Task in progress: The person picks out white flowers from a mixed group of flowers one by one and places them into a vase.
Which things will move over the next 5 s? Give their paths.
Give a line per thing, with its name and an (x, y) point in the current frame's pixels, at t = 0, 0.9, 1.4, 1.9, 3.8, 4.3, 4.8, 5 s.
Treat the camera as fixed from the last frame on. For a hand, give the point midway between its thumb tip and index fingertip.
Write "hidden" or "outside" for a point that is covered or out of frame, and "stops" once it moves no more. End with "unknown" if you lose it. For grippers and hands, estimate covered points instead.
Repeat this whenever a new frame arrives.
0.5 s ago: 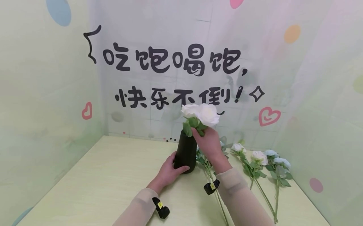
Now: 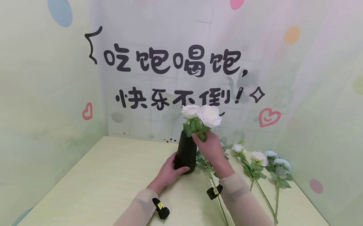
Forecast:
large white rose with leafy stem: (250, 171) (250, 171) (250, 171) (250, 171) (249, 169) (250, 163) (250, 153) (249, 147)
right hand: (190, 133) (203, 142) (222, 139) (247, 141) (245, 169) (248, 171) (246, 159) (245, 154)

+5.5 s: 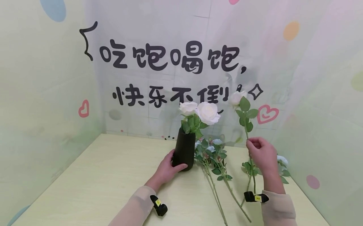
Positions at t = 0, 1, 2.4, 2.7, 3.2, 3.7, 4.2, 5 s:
large white rose with leafy stem: (247, 132) (249, 121) (246, 122) (244, 122) (232, 119) (221, 104) (215, 98) (203, 101)
right hand: (242, 141) (241, 134) (234, 135) (231, 136) (218, 135) (204, 120) (200, 112) (191, 113)

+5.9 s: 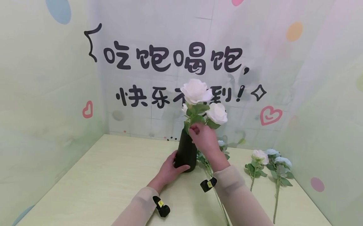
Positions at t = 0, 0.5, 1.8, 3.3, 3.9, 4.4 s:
large white rose with leafy stem: (195, 114) (190, 114) (185, 115) stops
right hand: (184, 129) (185, 124) (184, 132) (231, 137) (251, 148) (251, 163)

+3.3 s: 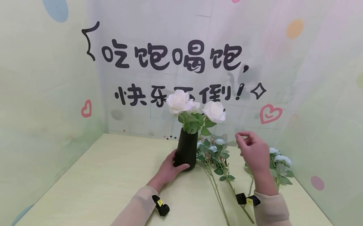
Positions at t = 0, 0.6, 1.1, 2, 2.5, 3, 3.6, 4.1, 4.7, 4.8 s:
white rose with curved stem: (252, 173) (252, 173) (252, 173) (254, 172) (253, 170) (253, 167) (254, 158) (254, 151) (254, 142) (254, 140)
right hand: (231, 136) (250, 146) (251, 162) (250, 173) (250, 172) (249, 166) (249, 156) (249, 150) (248, 142) (249, 141)

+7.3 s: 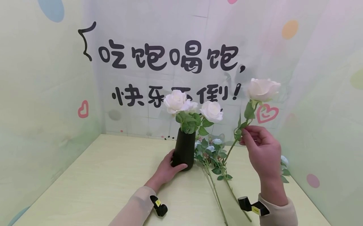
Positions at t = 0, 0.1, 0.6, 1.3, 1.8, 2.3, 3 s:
white rose with curved stem: (245, 126) (246, 126) (245, 125) (232, 117) (220, 103) (215, 100) (197, 109)
right hand: (237, 130) (236, 130) (235, 131) (223, 124) (212, 109) (207, 105) (190, 116)

